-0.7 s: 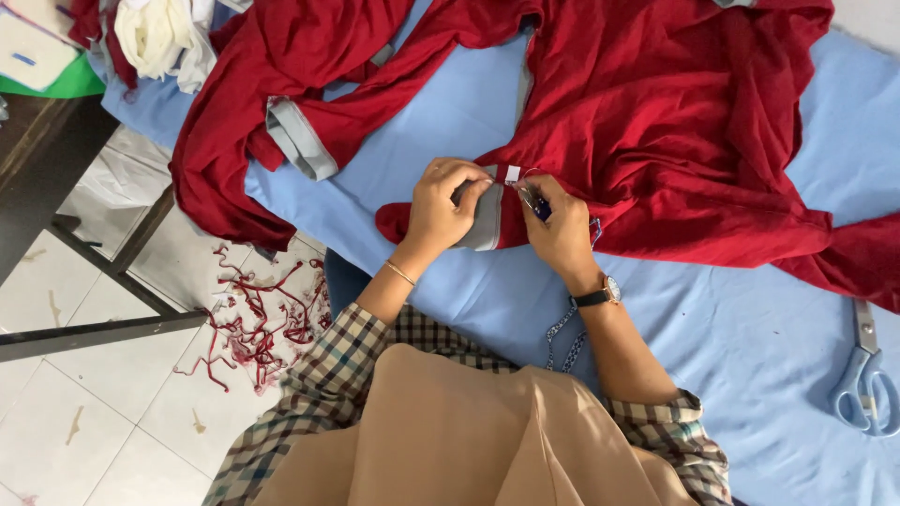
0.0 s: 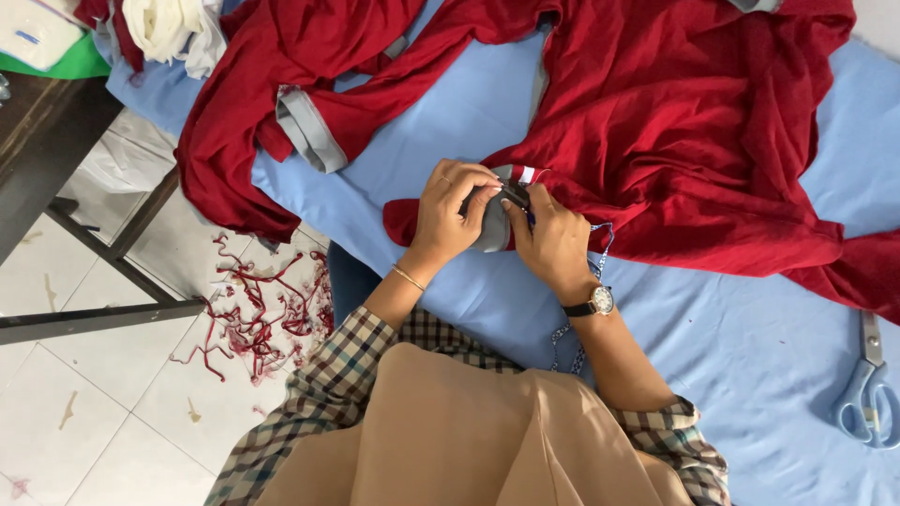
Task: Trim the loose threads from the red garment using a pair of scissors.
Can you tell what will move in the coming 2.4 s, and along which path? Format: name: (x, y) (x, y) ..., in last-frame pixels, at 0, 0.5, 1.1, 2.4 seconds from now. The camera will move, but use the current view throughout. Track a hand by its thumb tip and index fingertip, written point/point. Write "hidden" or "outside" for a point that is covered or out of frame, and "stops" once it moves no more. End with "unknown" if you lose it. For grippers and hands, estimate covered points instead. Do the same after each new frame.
small dark thread snips with blue-white cord: (517, 200) (518, 196) (501, 196) (612, 184)
left hand: (498, 183)/(498, 187) (497, 184)/(497, 191) (469, 174)/(474, 185) (259, 238)/(231, 231)
right hand: (508, 204)/(528, 203) (510, 201)/(527, 205) (490, 206)/(511, 203) (604, 164)/(585, 188)

